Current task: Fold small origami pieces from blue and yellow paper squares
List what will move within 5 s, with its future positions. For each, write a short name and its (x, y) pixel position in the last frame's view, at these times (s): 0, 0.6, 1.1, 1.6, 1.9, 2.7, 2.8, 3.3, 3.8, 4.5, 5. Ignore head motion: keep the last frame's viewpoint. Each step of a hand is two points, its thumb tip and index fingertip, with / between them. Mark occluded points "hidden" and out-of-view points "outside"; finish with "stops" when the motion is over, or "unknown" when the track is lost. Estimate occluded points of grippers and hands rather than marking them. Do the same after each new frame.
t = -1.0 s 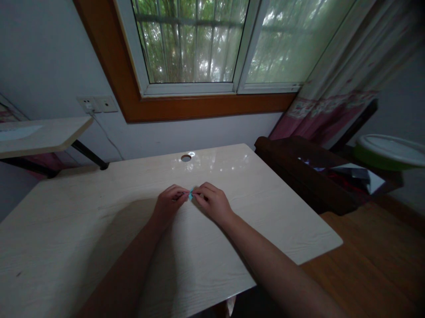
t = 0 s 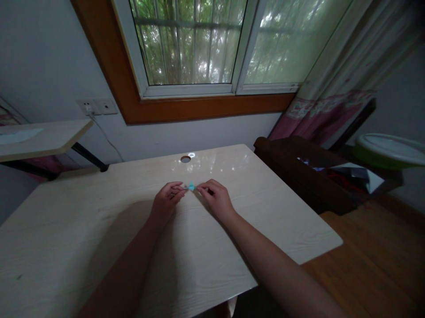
small blue origami piece: (191, 187) (203, 175) (193, 185) (190, 195) stops
left hand: (184, 192)/(182, 184) (178, 187)/(176, 184) (182, 189)/(183, 186) (188, 196)/(189, 195) (189, 196)/(190, 197) stops
right hand: (199, 189)/(197, 189) (211, 180)/(209, 181) (201, 187)/(199, 188) (196, 194)/(194, 193) (195, 196)/(192, 194) (196, 197)/(194, 197) (196, 198)/(193, 197) (196, 198)/(193, 197) (196, 198)/(193, 197) (196, 198)/(193, 199) (198, 195)/(196, 196)

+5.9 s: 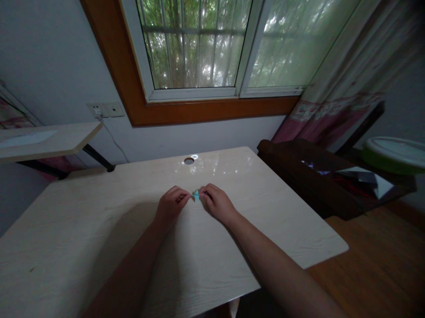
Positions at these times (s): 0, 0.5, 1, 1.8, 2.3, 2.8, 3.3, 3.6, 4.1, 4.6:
small blue origami piece: (197, 195) (204, 185) (209, 181) (206, 183) (204, 183) (195, 194) (195, 197) stops
right hand: (202, 195)/(199, 196) (208, 186)/(207, 187) (212, 183)/(210, 184) (210, 184)/(209, 183) (209, 185)/(208, 184) (201, 195)/(198, 194) (200, 198)/(197, 196) stops

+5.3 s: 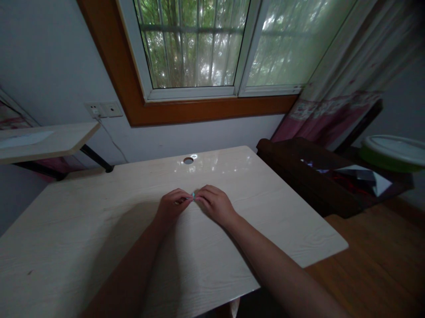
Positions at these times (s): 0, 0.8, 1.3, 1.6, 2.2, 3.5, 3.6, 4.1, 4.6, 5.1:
left hand: (192, 199)/(193, 199) (191, 199)/(192, 200) (190, 197)/(191, 191) (193, 199)/(194, 196) (191, 197)/(190, 198) (193, 201)/(189, 203) stops

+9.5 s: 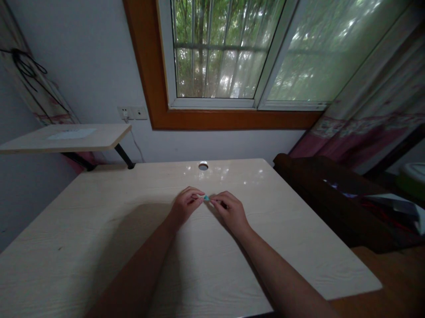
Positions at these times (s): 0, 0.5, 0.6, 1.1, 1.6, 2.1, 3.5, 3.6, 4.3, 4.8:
small blue origami piece: (207, 199) (206, 200) (206, 200) (206, 199) (206, 199) (207, 199) (222, 183) (224, 183) (223, 186) (252, 187)
right hand: (214, 201)/(210, 201) (212, 202)/(209, 203) (212, 203)/(209, 202) (213, 201)/(211, 202) (214, 201)/(211, 202) (214, 201)/(212, 201) (230, 189)/(228, 189) (232, 188)/(228, 189) (233, 191)/(231, 192) (260, 188)/(261, 192)

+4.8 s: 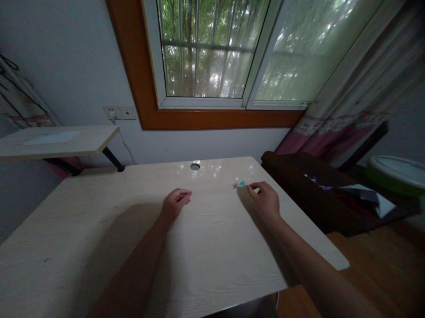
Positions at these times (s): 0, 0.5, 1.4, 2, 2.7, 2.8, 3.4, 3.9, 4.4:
small blue origami piece: (242, 185) (236, 192) stops
left hand: (190, 195)/(191, 194) (188, 195)/(190, 194) (191, 200)/(194, 189) (186, 242)/(187, 208) unknown
right hand: (248, 186)/(249, 189) (241, 197)/(243, 197) (232, 204)/(226, 195) (198, 242)/(192, 207) (195, 242)/(190, 209) unknown

